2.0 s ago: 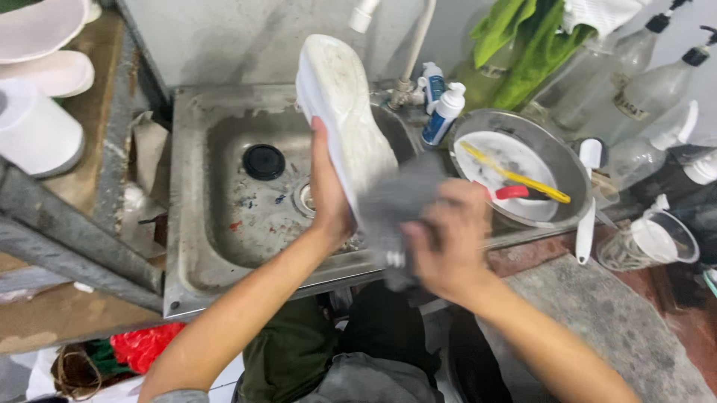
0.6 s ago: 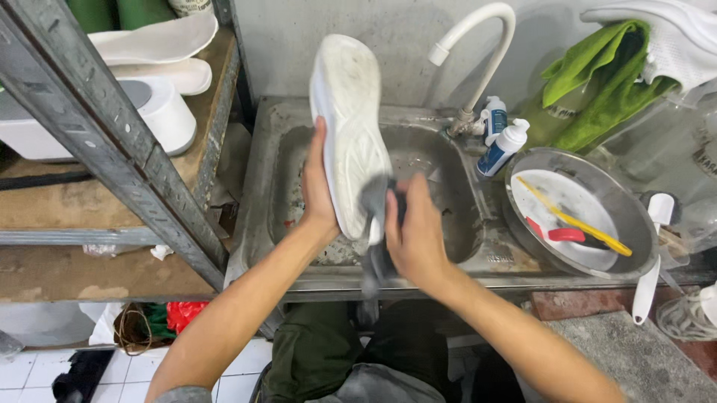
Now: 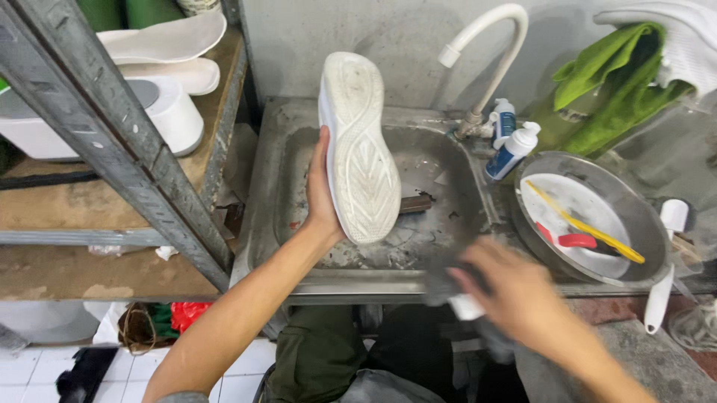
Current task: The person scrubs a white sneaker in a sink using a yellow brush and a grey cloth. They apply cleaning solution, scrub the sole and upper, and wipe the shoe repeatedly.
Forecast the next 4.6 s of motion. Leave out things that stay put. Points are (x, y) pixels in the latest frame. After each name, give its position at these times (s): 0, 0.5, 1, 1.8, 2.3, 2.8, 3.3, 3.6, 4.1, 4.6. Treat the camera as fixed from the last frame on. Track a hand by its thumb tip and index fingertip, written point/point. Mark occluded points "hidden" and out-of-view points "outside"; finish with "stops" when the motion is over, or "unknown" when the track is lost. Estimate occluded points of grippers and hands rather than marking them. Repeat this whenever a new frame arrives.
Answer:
white sneaker: (358, 148) (383, 145) (371, 139) (378, 161) (383, 158) (389, 121) (385, 120) (389, 127) (384, 130) (379, 137)
grey cloth: (465, 293) (550, 328) (565, 280) stops
white pump bottle with blue label: (511, 152) (511, 152) (511, 152) (511, 152) (511, 152) (511, 150) (504, 120) (503, 109) (462, 146) (441, 138)
left hand: (327, 135)/(368, 130) (355, 130)/(394, 130) (345, 124)/(380, 126) (356, 143)/(390, 150) (360, 140)/(391, 148) (363, 94)/(394, 106) (361, 92)/(388, 105) (365, 102)/(396, 113) (357, 101)/(386, 114) (351, 110)/(381, 121)
right hand: (455, 280)/(462, 273) (532, 321)/(549, 290) (424, 375)/(421, 353) (428, 340)/(424, 321) (447, 297)/(441, 275) (504, 163)/(527, 151) (489, 135)/(510, 118) (485, 139)/(494, 109) (438, 199)/(434, 152) (433, 193)/(421, 154)

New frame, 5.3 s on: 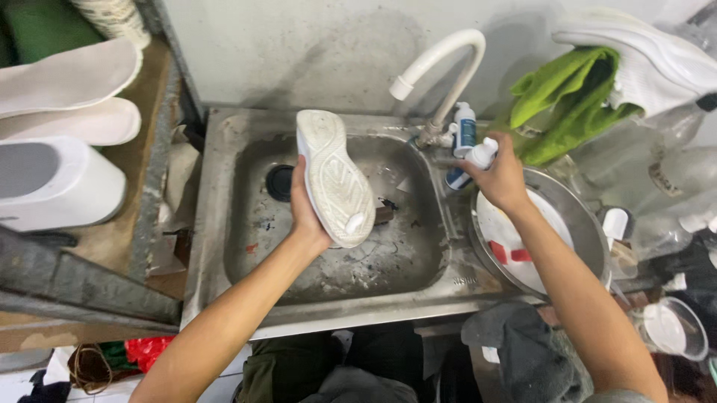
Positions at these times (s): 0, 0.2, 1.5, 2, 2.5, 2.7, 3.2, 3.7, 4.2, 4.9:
white sneaker: (332, 179) (330, 179) (292, 160) (315, 157) (330, 160) (330, 161) (343, 160) (344, 169) (346, 172) (346, 188)
yellow brush: (539, 239) (539, 239) (420, 167) (388, 181) (383, 204) (368, 223) (389, 200) (414, 172) (378, 226) (377, 189)
left hand: (303, 162)/(335, 159) (303, 165)/(333, 161) (258, 147)/(293, 137) (284, 142)/(321, 132) (301, 147)/(334, 140) (303, 147)/(337, 144) (325, 148)/(351, 145) (334, 156)/(357, 153) (329, 160)/(357, 158) (328, 175)/(364, 175)
right hand: (459, 168)/(492, 136) (516, 203)/(531, 187) (470, 188)/(468, 170) (404, 176)/(442, 165) (390, 199)/(424, 180) (367, 224)/(406, 204) (392, 193)/(427, 171) (419, 165)/(460, 154) (376, 220)/(410, 195) (384, 182)/(425, 148)

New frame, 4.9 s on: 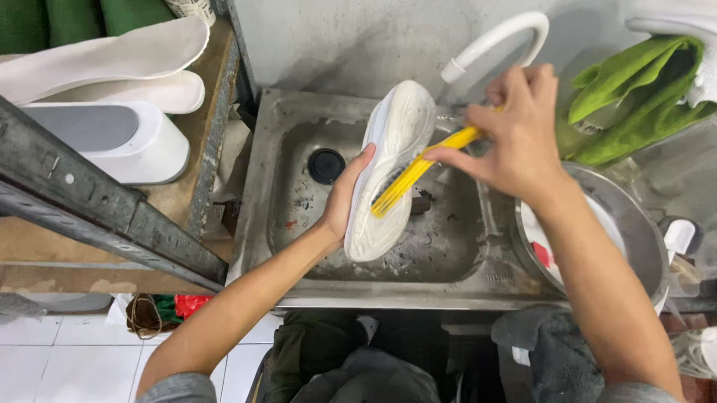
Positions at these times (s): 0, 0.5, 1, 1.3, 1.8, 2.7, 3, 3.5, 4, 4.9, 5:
yellow brush: (428, 160) (428, 159) (407, 193) (413, 183) (387, 222) (397, 211) (411, 174) (383, 233) (386, 236) (400, 220) (474, 167)
left hand: (372, 155)/(408, 158) (378, 162)/(409, 168) (377, 162)/(406, 187) (374, 157)/(392, 175) (374, 154)/(393, 159) (383, 146)/(394, 161) (372, 155)/(394, 170) (379, 154)/(392, 175) (368, 141)/(395, 153) (387, 142)/(391, 153) (363, 155)/(391, 165)
right hand: (428, 165)/(474, 134) (433, 153)/(446, 112) (407, 190)/(442, 169) (414, 180)/(449, 163) (380, 231)/(418, 198) (391, 216)/(426, 191) (414, 170)/(443, 152) (384, 233)/(421, 206) (376, 250)/(409, 212) (397, 224)/(434, 201) (481, 165)/(534, 161)

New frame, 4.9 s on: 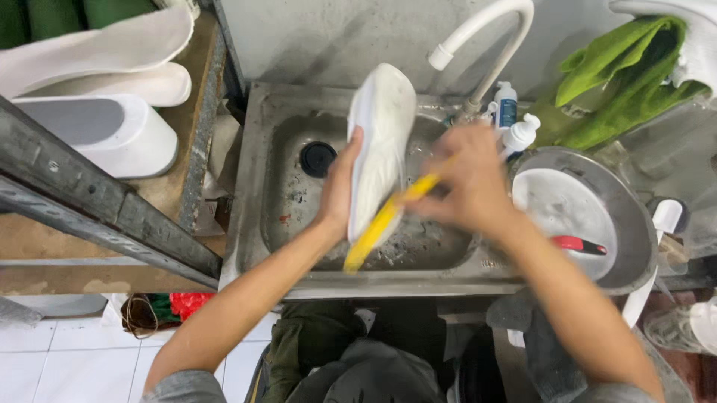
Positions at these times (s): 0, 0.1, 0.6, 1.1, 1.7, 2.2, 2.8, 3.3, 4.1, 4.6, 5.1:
white sneaker: (379, 151) (375, 160) (446, 186) (499, 178) (372, 119) (343, 117) (380, 121) (395, 141) (362, 152) (370, 140) (398, 144)
grey cloth: (531, 332) (531, 332) (531, 332) (586, 355) (407, 251) (358, 306) (420, 337) (574, 361) (575, 334) stops
yellow brush: (394, 208) (466, 153) (604, 241) (592, 230) stops
left hand: (377, 125)/(383, 140) (354, 141)/(383, 151) (431, 165)/(453, 173) (495, 156)/(504, 150) (367, 147)/(359, 122) (301, 113)/(348, 87) (336, 110)/(389, 92) (353, 126)/(420, 135) (331, 133)/(367, 134) (336, 113)/(377, 119) (380, 146)/(385, 135)
right hand: (391, 210)/(427, 186) (473, 149)/(525, 144) (631, 273)/(672, 258) (603, 346)/(630, 340) (410, 212)/(425, 209) (360, 284)/(362, 271) (417, 304)/(424, 286) (555, 321)/(575, 305) (492, 152)/(528, 105) (449, 235)/(455, 185) (420, 241)/(473, 150)

